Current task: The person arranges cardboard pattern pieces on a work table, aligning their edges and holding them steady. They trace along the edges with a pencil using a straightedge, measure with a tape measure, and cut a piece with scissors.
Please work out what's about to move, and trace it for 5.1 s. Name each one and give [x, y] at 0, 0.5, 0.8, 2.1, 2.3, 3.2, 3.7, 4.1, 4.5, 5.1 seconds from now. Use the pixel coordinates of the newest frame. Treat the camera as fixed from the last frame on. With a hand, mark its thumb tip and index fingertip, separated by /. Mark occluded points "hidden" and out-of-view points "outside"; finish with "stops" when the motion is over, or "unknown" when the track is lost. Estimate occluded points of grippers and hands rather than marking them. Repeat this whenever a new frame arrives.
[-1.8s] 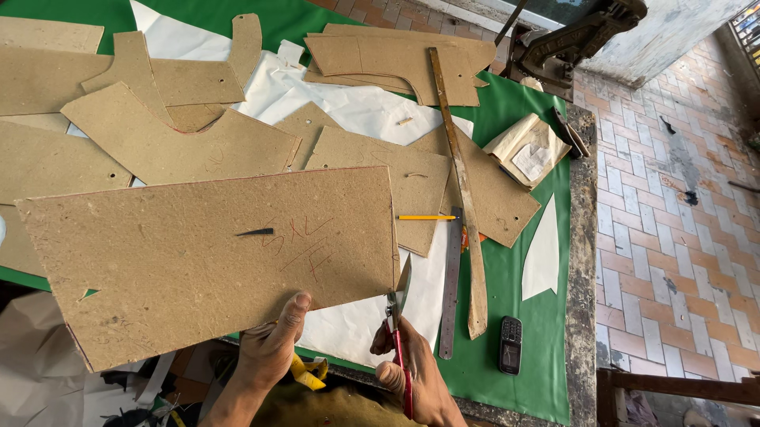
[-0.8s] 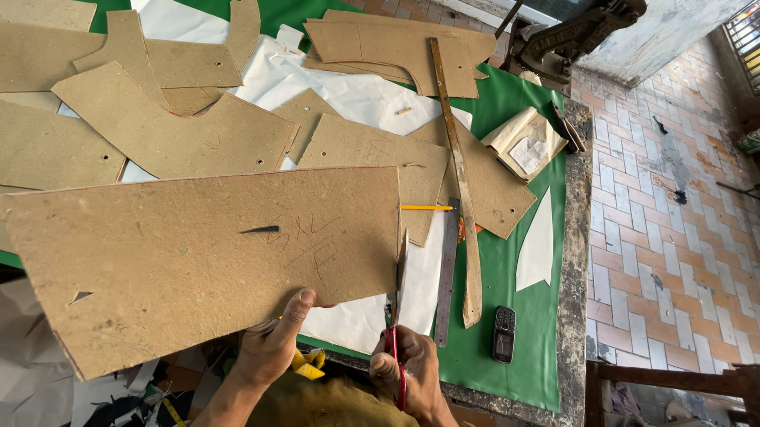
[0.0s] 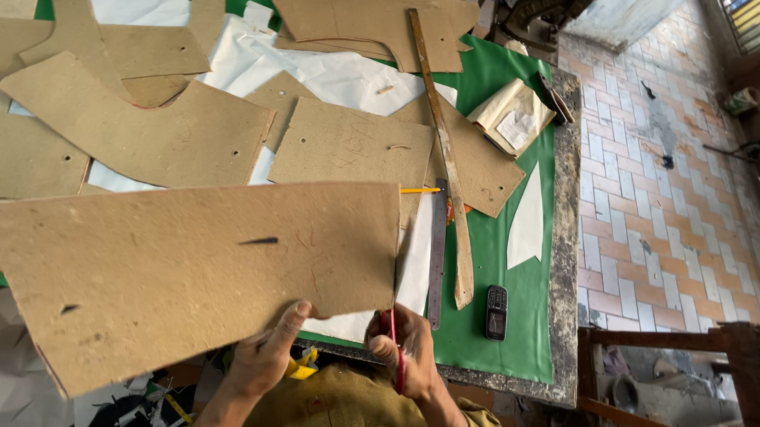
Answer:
long rectangular cardboard pattern piece: [208, 275] [215, 280] [216, 290] [280, 278] [293, 282] [191, 193] [293, 255] [330, 283] [298, 278] [297, 280]
red-handled scissors: [393, 311] [397, 305] [402, 300] [406, 304] [415, 293] [535, 293] stops
left hand: [302, 314]/[310, 319] [306, 322]/[312, 323] [306, 336]/[309, 330] [291, 333]/[291, 338] [291, 338]/[290, 341] [209, 275]/[211, 247] [250, 263]/[270, 238] [209, 272]/[222, 248] [232, 288]/[239, 251] [228, 290]/[241, 255]
right hand: [376, 346]/[373, 331] [366, 334]/[375, 330] [386, 346]/[379, 300] [392, 339]/[366, 323] [408, 344]/[384, 312] [393, 291]/[362, 268] [402, 247]/[415, 223] [405, 320]/[427, 315] [390, 325]/[410, 319] [385, 322]/[403, 322]

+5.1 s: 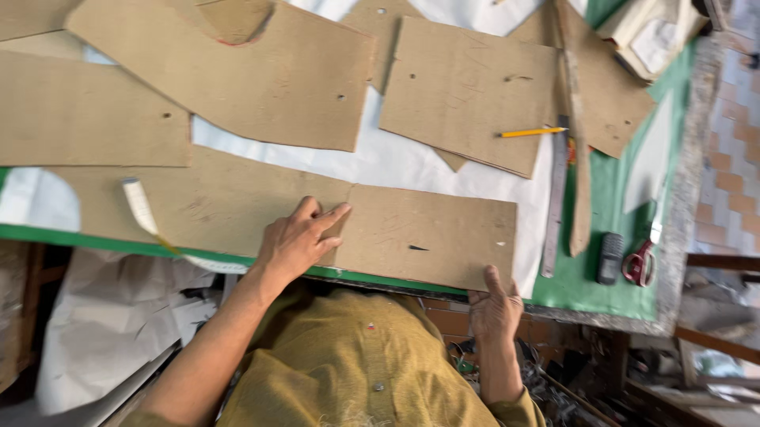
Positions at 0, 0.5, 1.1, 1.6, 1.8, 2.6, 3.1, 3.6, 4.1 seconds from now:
wide squarish cardboard pattern piece: [469, 94] [469, 94] [469, 94] [469, 94] [469, 94] [469, 94] [462, 101] [439, 144] [433, 141]
yellow pencil: [532, 132] [532, 132] [431, 199] [391, 205] [390, 205] [556, 182] [553, 192] [543, 221] [536, 226]
left hand: [340, 244]/[347, 208] [335, 242]/[330, 216] [340, 239]/[330, 217] [341, 242]/[332, 217] [343, 241]/[332, 217] [327, 112]/[329, 111] [365, 125]/[372, 124] [339, 185]/[348, 179] [333, 181]/[348, 170]
right hand: [491, 268]/[502, 265] [561, 157]/[558, 137] [408, 191]/[398, 200] [355, 204]/[357, 198] [357, 203]/[360, 200] [564, 149]/[551, 139] [538, 175]/[545, 158] [517, 207]/[528, 195] [523, 207]/[524, 195]

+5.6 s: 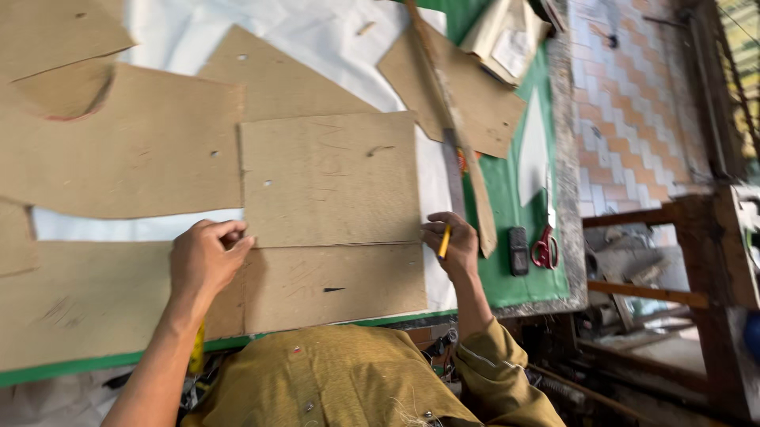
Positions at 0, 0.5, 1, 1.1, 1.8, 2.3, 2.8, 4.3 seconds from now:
yellow pencil: [445, 241] [460, 262] [428, 244] [426, 242] [388, 168] [439, 198] [426, 239] [479, 221]
long curved wooden ruler: [452, 113] [452, 113] [452, 113] [452, 113] [452, 113] [452, 113] [452, 113] [502, 138]
left hand: [252, 237]/[243, 224] [259, 253]/[253, 232] [250, 260]/[252, 235] [252, 264]/[251, 235] [261, 271]/[247, 229] [260, 264]/[255, 227] [217, 250]/[227, 214] [311, 296]/[313, 289]
right hand: [420, 231]/[428, 214] [445, 237]/[445, 230] [416, 230]/[422, 217] [413, 229]/[420, 219] [379, 146]/[365, 136] [433, 182]/[438, 176] [422, 231]/[420, 220] [479, 205]/[483, 196]

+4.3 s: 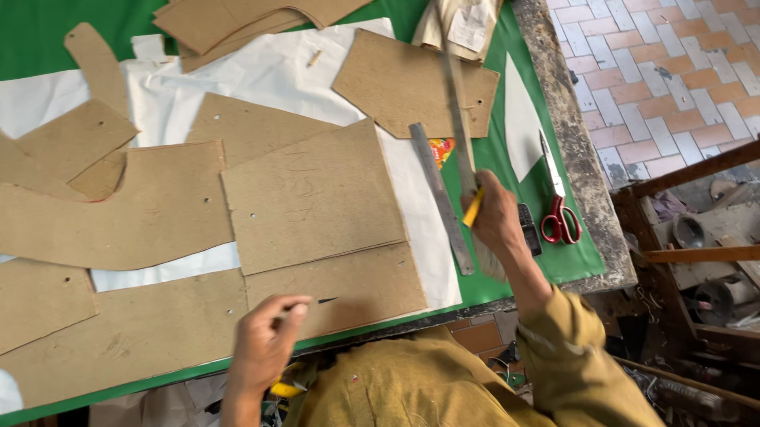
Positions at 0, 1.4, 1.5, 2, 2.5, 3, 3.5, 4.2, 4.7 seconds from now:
yellow pencil: [473, 208] outside [426, 389] [427, 355] [428, 355] [429, 353] [428, 353] [453, 365] [415, 154]
long curved wooden ruler: [460, 119] [424, 261] [411, 238] [398, 226] [400, 229] [398, 230] [396, 230] [395, 239] [395, 240]
left hand: [301, 309]/[307, 303] [260, 204]/[256, 181] [323, 194]/[314, 155] [374, 213]/[362, 141] [375, 216]/[360, 143] [381, 225]/[356, 145] [377, 228]/[355, 141] [383, 229]/[355, 143] [386, 231]/[355, 144]
right hand: [467, 191]/[471, 181] [426, 392]/[446, 372] [414, 363]/[430, 337] [403, 353]/[414, 323] [403, 353]/[416, 325] [403, 351]/[417, 324] [402, 353]/[415, 324] [427, 359]/[445, 334] [397, 147]/[388, 146]

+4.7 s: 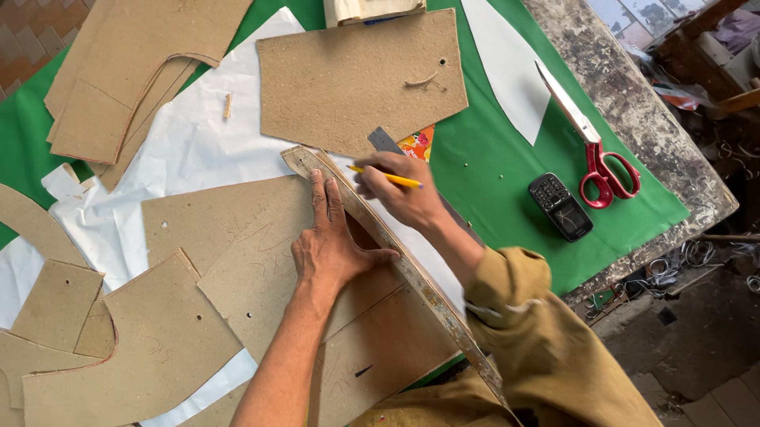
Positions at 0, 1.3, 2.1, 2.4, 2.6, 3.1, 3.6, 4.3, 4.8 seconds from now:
wide squarish cardboard pattern piece: [285, 261] [285, 261] [285, 261] [285, 261] [285, 261] [313, 267] [173, 269] [322, 256] [328, 253]
red-handled scissors: [591, 139] [591, 139] [591, 139] [591, 139] [588, 132] [586, 129] [599, 121] [455, 368] [403, 373]
yellow pencil: [387, 177] [437, 236] [512, 245] [450, 193] stops
long curved wooden ruler: [410, 273] [421, 281] [459, 180] [420, 151] stops
left hand: [397, 261]/[320, 178] [395, 259]/[323, 176] [307, 306]/[287, 294] [296, 316]/[268, 308] [307, 268]/[263, 253] [341, 217]/[291, 164] [75, 303]/[35, 272] [360, 339]/[366, 335] [377, 346]/[387, 345]
right hand: [366, 168]/[356, 168] [415, 245]/[417, 249] [496, 239]/[498, 212] [520, 203]/[523, 164] [591, 168]/[601, 138] [590, 170]/[606, 145] [591, 141]/[611, 141] [493, 376]/[516, 375] [436, 373]/[458, 376]

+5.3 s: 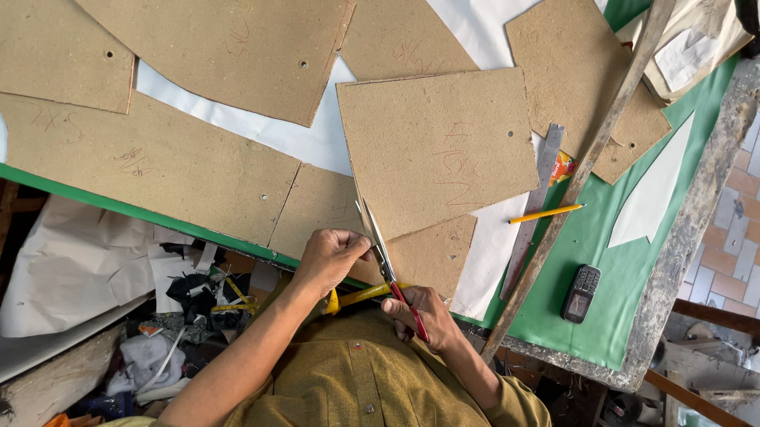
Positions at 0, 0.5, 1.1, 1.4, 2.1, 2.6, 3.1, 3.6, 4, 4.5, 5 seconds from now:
wide squarish cardboard pattern piece: [437, 148] [438, 154] [435, 156] [431, 159] [430, 158] [429, 159] [427, 162] [425, 165] [427, 158] stops
red-handled scissors: [386, 273] [384, 268] [381, 271] [380, 264] [375, 252] [369, 240] [364, 238] [363, 231] [355, 214] [351, 200] [429, 204]
left hand: [371, 241]/[370, 255] [375, 246]/[372, 263] [365, 250]/[366, 238] [358, 254]/[365, 243] [362, 246]/[359, 243] [358, 249]/[354, 245] [355, 244]/[349, 244] [353, 243]/[346, 243] [346, 251]/[341, 246] [344, 264]/[339, 260] [298, 221]/[294, 230]
right hand: [386, 302]/[399, 319] [396, 288]/[396, 309] [384, 296]/[392, 319] [392, 282]/[392, 305] [382, 270]/[387, 292] [382, 256]/[384, 281] [364, 259]/[377, 278] [359, 257]/[377, 276] [364, 233]/[373, 259] [363, 213]/[367, 243] [429, 227]/[427, 249]

